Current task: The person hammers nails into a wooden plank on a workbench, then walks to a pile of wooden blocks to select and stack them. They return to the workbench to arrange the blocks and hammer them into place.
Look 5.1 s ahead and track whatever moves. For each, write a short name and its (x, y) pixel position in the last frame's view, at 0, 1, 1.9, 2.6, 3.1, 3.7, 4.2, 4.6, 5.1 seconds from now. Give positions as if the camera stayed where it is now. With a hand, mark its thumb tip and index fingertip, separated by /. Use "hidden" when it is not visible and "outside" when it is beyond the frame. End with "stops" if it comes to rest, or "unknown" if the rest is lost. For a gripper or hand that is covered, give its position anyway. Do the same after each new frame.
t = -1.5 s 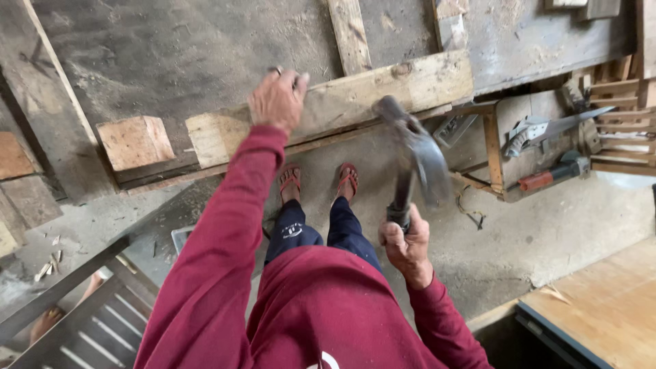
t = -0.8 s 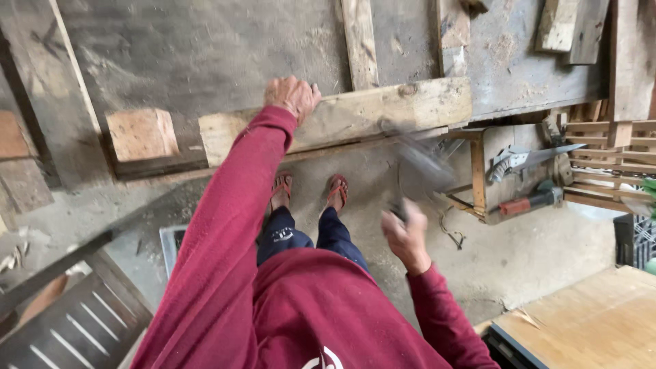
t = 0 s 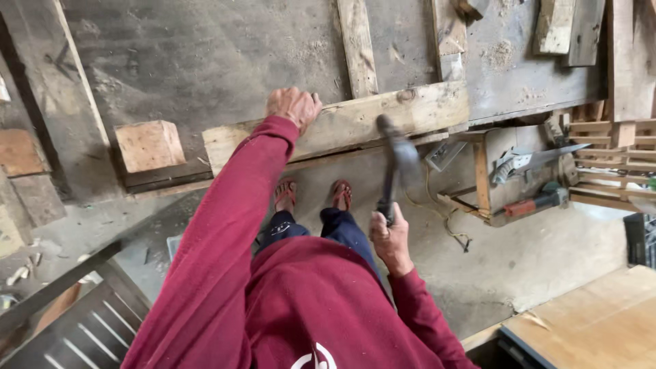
claw hammer: (394, 166) (292, 76) stops
wide pale wooden plank: (343, 123) (343, 123) (343, 123) (344, 121) (342, 120) (338, 123) (331, 123) (317, 136) (317, 136)
pinkish wooden block: (150, 146) (150, 146) (150, 146) (172, 152) (177, 156) hidden hidden hidden hidden
handful of dark nails: hidden hidden (204, 195) (205, 163) (207, 165) (210, 157) (210, 165) (204, 196) (230, 185)
left hand: (317, 95)/(303, 113) (194, 169)/(136, 188) (212, 176)/(187, 168) (209, 158)/(209, 159) (212, 160)/(215, 161) (213, 159)/(213, 152) (213, 159)/(208, 153) (185, 192)/(193, 179) (215, 184)/(217, 181)
right hand: (381, 207)/(381, 209) (315, 139)/(313, 133) (276, 181)/(283, 170) (269, 176)/(260, 146) (269, 170)/(265, 138) (271, 170)/(268, 137) (267, 175)/(260, 146) (290, 199)/(281, 188) (332, 97)/(333, 70)

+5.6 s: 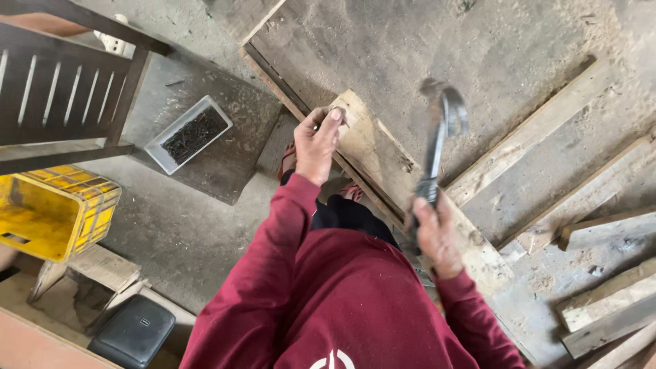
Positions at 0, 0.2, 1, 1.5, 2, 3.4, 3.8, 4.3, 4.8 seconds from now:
claw hammer: (436, 152) (396, 162) (391, 157) (397, 166) (386, 165) (605, 253) (396, 151) (373, 167) (356, 176)
handful of dark nails: (330, 121) (334, 111) (315, 103) (303, 99) hidden hidden hidden (311, 80) (320, 108)
left hand: (337, 110)/(341, 111) (342, 102)/(340, 95) (346, 108)/(345, 102) (326, 97)/(327, 96) (325, 94)/(330, 92) (307, 81)/(305, 82) (309, 79)/(303, 75) (311, 60)/(309, 60) (325, 90)/(322, 95)
right hand: (419, 199)/(416, 193) (391, 204)/(385, 203) (389, 201)/(392, 200) (394, 213)/(393, 215) (386, 209)/(386, 209) (508, 228)/(464, 181) (391, 207)/(394, 203) (365, 211)/(367, 210) (331, 214)/(334, 212)

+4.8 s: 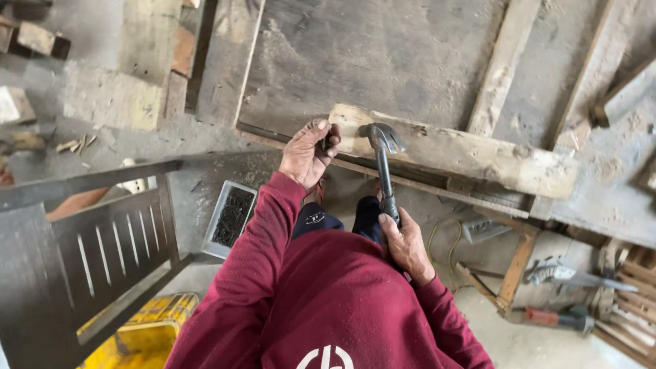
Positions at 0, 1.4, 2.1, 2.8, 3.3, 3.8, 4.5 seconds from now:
claw hammer: (384, 174) (402, 187) (550, 347) (372, 184) (439, 140) (615, 107) (608, 103)
wide pale wooden plank: (451, 152) (451, 152) (451, 152) (451, 152) (447, 143) (440, 145) (445, 98)
left hand: (323, 123)/(323, 127) (345, 131)/(347, 125) (320, 102)/(322, 110) (319, 99)/(319, 107) (346, 101)/(337, 110) (494, 175)/(492, 183) (428, 106)/(409, 112)
right hand: (383, 216)/(384, 213) (384, 238)/(384, 235) (454, 302)/(443, 250) (370, 220)/(375, 224) (449, 182)/(461, 176) (619, 149)/(638, 140) (518, 94)/(519, 87)

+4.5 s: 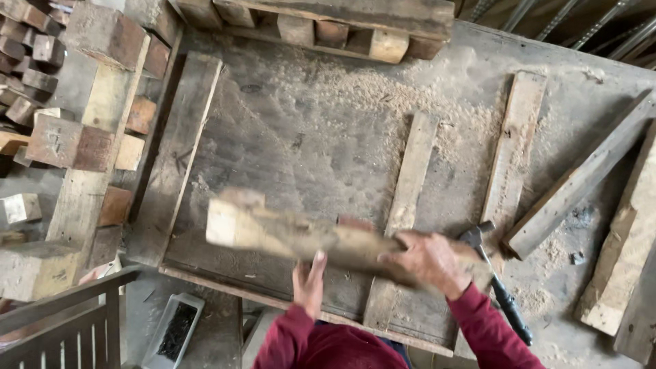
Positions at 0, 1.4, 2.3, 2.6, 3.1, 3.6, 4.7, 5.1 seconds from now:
wide pale wooden plank: (343, 244) outside outside outside hidden hidden hidden hidden
pinkish wooden block: (241, 199) outside outside hidden hidden hidden hidden hidden
handful of dark nails: hidden hidden (283, 164) (315, 224) (332, 300) outside outside hidden
left hand: (319, 258)/(312, 256) outside (277, 157)/(280, 158) (310, 217)/(321, 218) (327, 278)/(338, 273) outside outside outside
right hand: (386, 258)/(397, 244) outside (302, 152)/(298, 148) (312, 228)/(318, 206) (323, 297)/(315, 278) outside outside outside

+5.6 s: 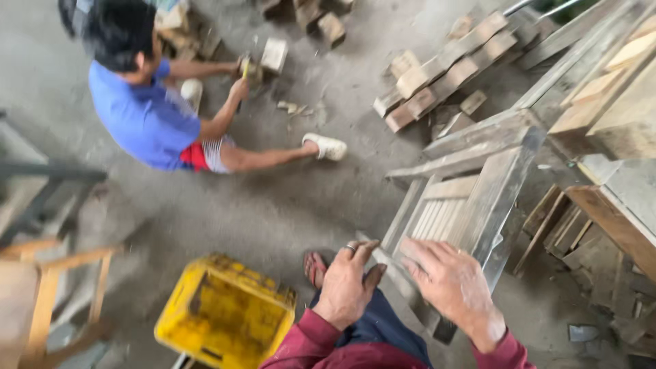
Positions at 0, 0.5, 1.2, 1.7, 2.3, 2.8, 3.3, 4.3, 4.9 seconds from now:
left hand: (384, 264)/(378, 237) (393, 178)/(393, 164) (449, 108)/(453, 96) (468, 20)/(473, 21) outside outside outside outside outside
right hand: (404, 259)/(405, 235) (408, 200)/(415, 177) (460, 113)/(470, 101) (460, 20)/(469, 16) outside outside outside outside outside

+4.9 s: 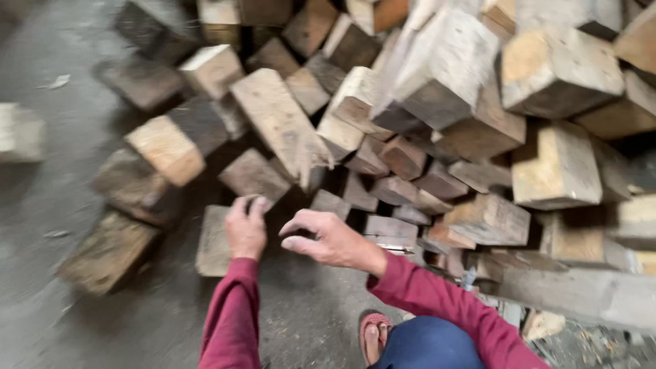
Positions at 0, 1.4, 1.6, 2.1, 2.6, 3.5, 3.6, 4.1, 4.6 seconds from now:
flat grey-beige wooden block: (215, 241) (229, 242) (219, 271) (204, 287) (214, 220) stops
pale wooden block: (446, 67) (351, 233) (290, 294) (300, 296) (313, 290) (309, 292) (272, 307) (234, 337) (230, 338)
light wooden block with nail holes: (559, 70) (559, 70) (559, 70) (559, 70) (559, 70) (397, 232) (358, 265) (295, 281) (284, 297)
left hand: (260, 195)/(257, 193) (241, 280)/(193, 255) (218, 318)/(187, 277) (221, 309)/(212, 255) (319, 256)/(307, 220) (301, 315)/(286, 269) (273, 337)/(251, 290) (282, 340)/(237, 283) (283, 303)/(256, 255)
right hand: (287, 238)/(285, 227) (381, 326)/(363, 257) (293, 336)/(280, 283) (316, 316)/(292, 267) (413, 241)/(420, 209) (410, 290)/(421, 252) (359, 299)/(370, 265) (308, 306)/(291, 287) (310, 326)/(301, 301)

